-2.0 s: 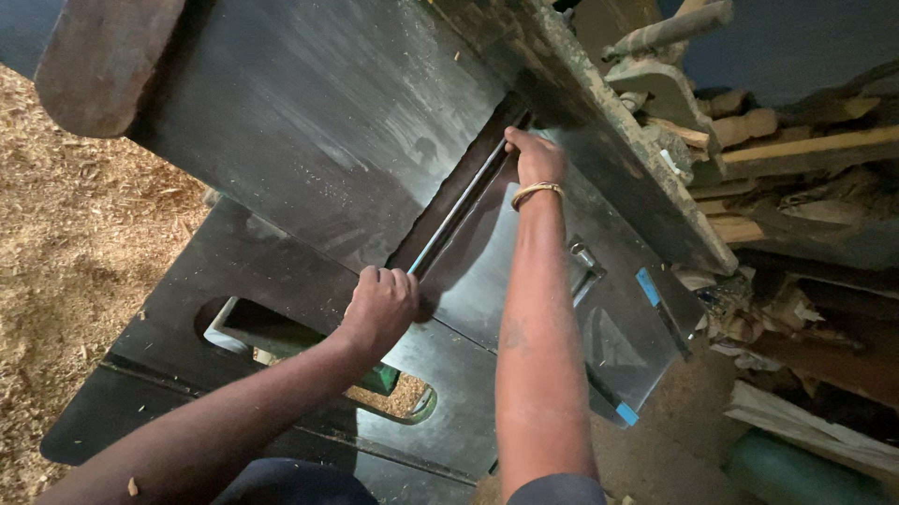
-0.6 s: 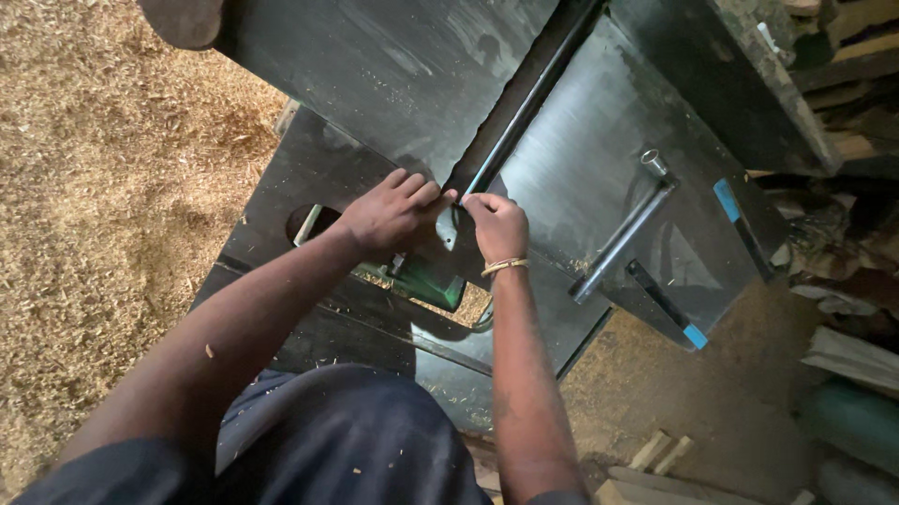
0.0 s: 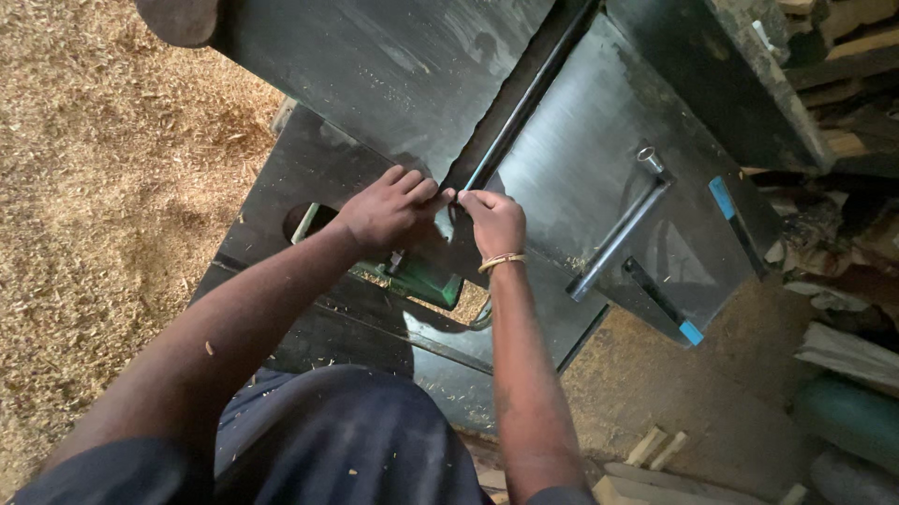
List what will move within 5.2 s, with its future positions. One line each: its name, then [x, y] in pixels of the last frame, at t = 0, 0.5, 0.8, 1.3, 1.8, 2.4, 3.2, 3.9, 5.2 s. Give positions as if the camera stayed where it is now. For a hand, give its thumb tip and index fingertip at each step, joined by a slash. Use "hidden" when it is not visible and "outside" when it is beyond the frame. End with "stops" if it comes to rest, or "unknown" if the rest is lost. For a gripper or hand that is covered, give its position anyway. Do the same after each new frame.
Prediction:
planer cutter head with blade and bolts: [520, 101] [523, 83] [518, 94] [514, 109] [513, 106] [515, 105] [514, 92] stops
left hand: [428, 234]/[452, 190] [425, 230]/[452, 193] [426, 234]/[455, 199] [431, 230]/[457, 196] [430, 231]/[456, 196] [432, 225]/[459, 190] [418, 210]/[448, 182] [492, 267]/[503, 248] [451, 273]/[467, 260]
right hand: [463, 193]/[465, 198] [465, 192]/[466, 198] [541, 108]/[537, 117] [590, 35]/[589, 45] [585, 33]/[586, 50] [588, 28]/[587, 43] [454, 264]/[457, 258] [446, 382]/[442, 380] [470, 376]/[469, 366]

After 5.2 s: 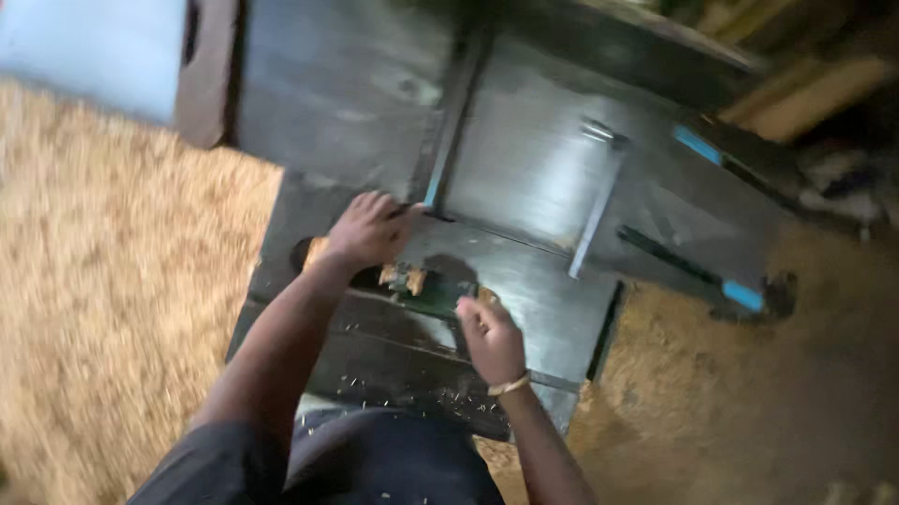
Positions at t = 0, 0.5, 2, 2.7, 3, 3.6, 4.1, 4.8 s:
planer cutter head with blade and bolts: [452, 118] [426, 85] [425, 88] [421, 69] [424, 62] [449, 71] [446, 66] [444, 65]
left hand: [403, 226]/[411, 207] [401, 242]/[402, 200] [413, 238]/[408, 193] [414, 233]/[410, 189] [413, 230]/[412, 184] [416, 216]/[414, 176] stops
right hand: [461, 308]/[462, 299] [436, 183]/[443, 182] [425, 192]/[433, 188] [433, 185]/[441, 187] [469, 65]/[469, 66] outside outside outside

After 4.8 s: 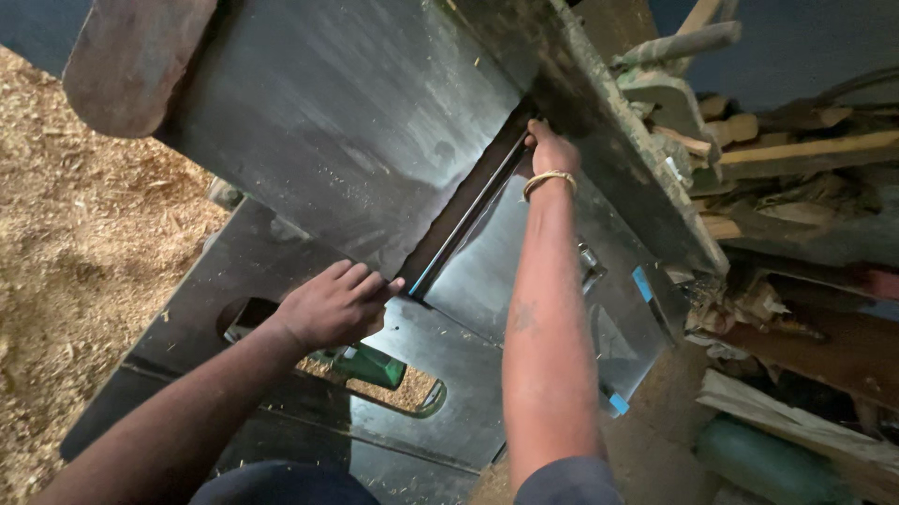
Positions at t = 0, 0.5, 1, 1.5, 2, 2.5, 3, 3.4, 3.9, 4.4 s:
L-shaped steel socket wrench: [591, 276] [591, 276] [591, 276] [591, 276] [591, 276] [591, 276] [591, 276] [591, 276] [584, 340] [590, 366]
planer cutter head with blade and bolts: [468, 201] [470, 199] [464, 204] [461, 206] [466, 206] [472, 196] [464, 195] [471, 200] [468, 204] [456, 185]
left hand: [379, 316]/[398, 277] [372, 310]/[397, 279] [372, 314]/[394, 280] [372, 317]/[394, 283] [373, 312]/[395, 282] [368, 314]/[398, 277] [374, 310]/[395, 267] [362, 318]/[395, 274] [342, 384]/[324, 370] [352, 351]/[328, 340]
right hand: [533, 123]/[531, 140] [462, 241]/[458, 244] [430, 250]/[431, 256] [431, 251]/[429, 254] [432, 250]/[430, 253] [510, 161]/[505, 167] [516, 126]/[513, 136] [521, 147]/[515, 152] [522, 358]/[546, 355] [542, 348]/[538, 357]

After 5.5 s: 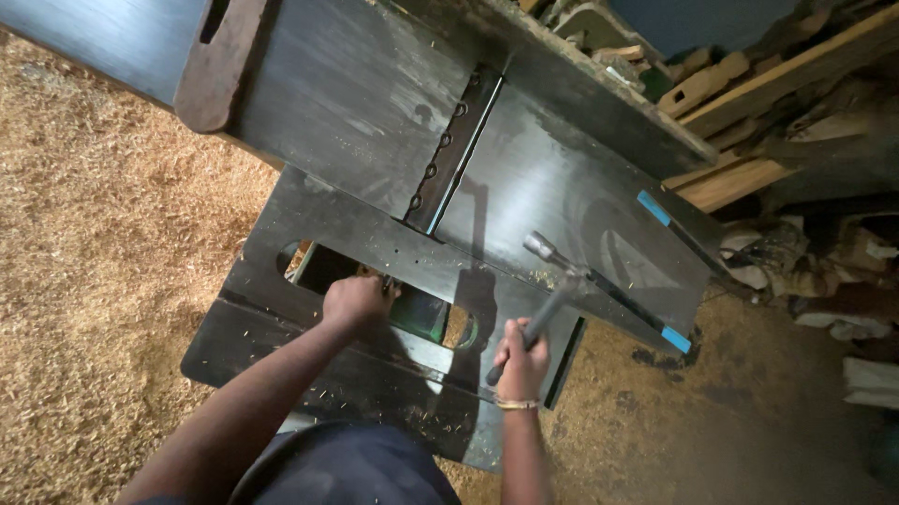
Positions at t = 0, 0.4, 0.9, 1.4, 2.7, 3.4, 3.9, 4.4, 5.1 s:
L-shaped steel socket wrench: [544, 316] [526, 307] [545, 210] [570, 144] [543, 210] [553, 125] [534, 124] [526, 125] [464, 94]
planer cutter head with blade and bolts: [452, 150] [451, 147] [458, 154] [462, 148] [459, 164] [460, 157] [461, 158] [461, 155] [472, 149]
left hand: [396, 291]/[374, 294] [396, 288]/[370, 301] [400, 297]/[377, 304] [392, 293]/[381, 298] [400, 304]/[385, 306] stops
right hand: [510, 323]/[516, 322] [500, 319]/[502, 322] [528, 210]/[550, 204] [546, 142]/[560, 138] [525, 203]/[530, 200] [541, 119]/[557, 101] [527, 114]/[538, 96] [515, 113]/[527, 98] [452, 48]/[446, 59]

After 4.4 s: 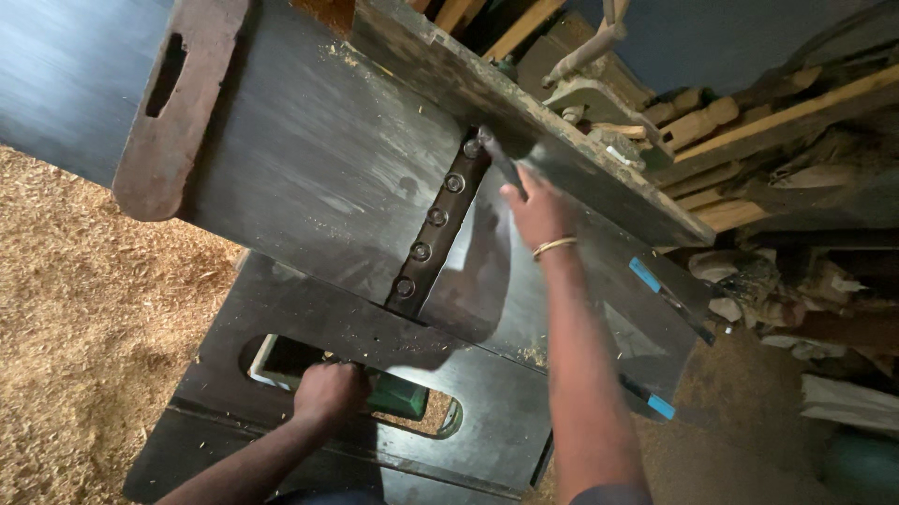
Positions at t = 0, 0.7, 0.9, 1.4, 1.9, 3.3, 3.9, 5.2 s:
L-shaped steel socket wrench: [511, 174] [441, 126] [456, 153] [531, 168] [514, 176] [443, 193] [419, 181] [483, 290]
planer cutter head with blade and bolts: [440, 220] [452, 211] [439, 230] [448, 225] [446, 223] [454, 218] [432, 220] [450, 203]
left hand: [367, 383]/[351, 397] [365, 387]/[352, 394] [367, 388]/[356, 392] [379, 383]/[357, 393] [378, 382]/[358, 394] [377, 381]/[360, 393] [375, 371]/[366, 376] [384, 355]/[369, 351]
right hand: [503, 184]/[516, 164] [429, 97]/[421, 105] [445, 164]/[443, 161] [528, 176]/[534, 157] [505, 187]/[516, 186] [416, 218]/[446, 209] [388, 200]/[423, 193] [478, 297]/[473, 271]

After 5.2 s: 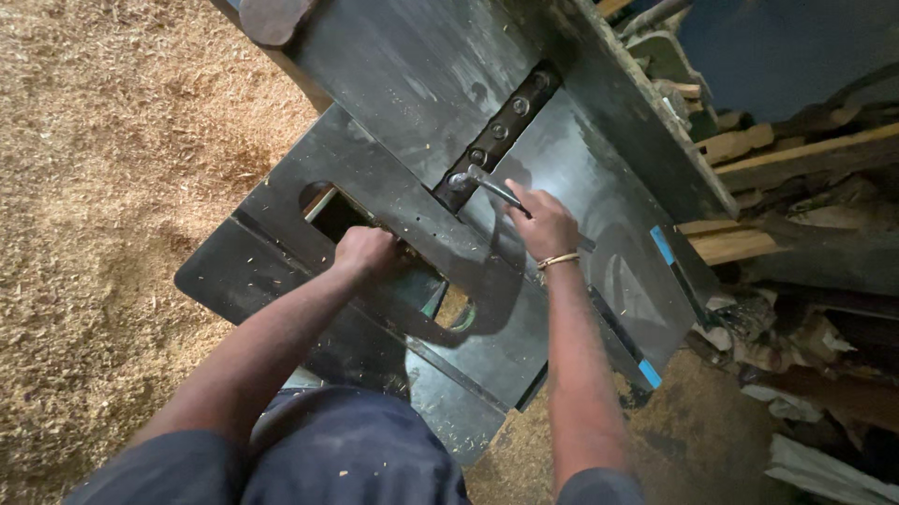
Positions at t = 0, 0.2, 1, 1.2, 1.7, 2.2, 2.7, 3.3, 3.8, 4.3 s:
L-shaped steel socket wrench: [514, 203] [511, 204] [476, 231] [443, 244] [403, 212] [358, 155] [488, 192] [508, 190] [499, 195] [490, 191]
left hand: [402, 257]/[387, 253] [406, 256]/[388, 256] [399, 253]/[385, 248] [338, 244]/[336, 228] [360, 275]/[350, 252] [287, 149]/[296, 135] [374, 265]/[368, 240] [408, 256]/[380, 262] stops
right hand: [507, 211]/[510, 183] [506, 213]/[507, 183] [467, 222]/[480, 217] [438, 210]/[442, 220] [415, 180]/[413, 187] [408, 137]/[406, 151] [472, 195]/[484, 177] [494, 191]/[496, 169] [487, 197]/[488, 169] [477, 198]/[487, 168]

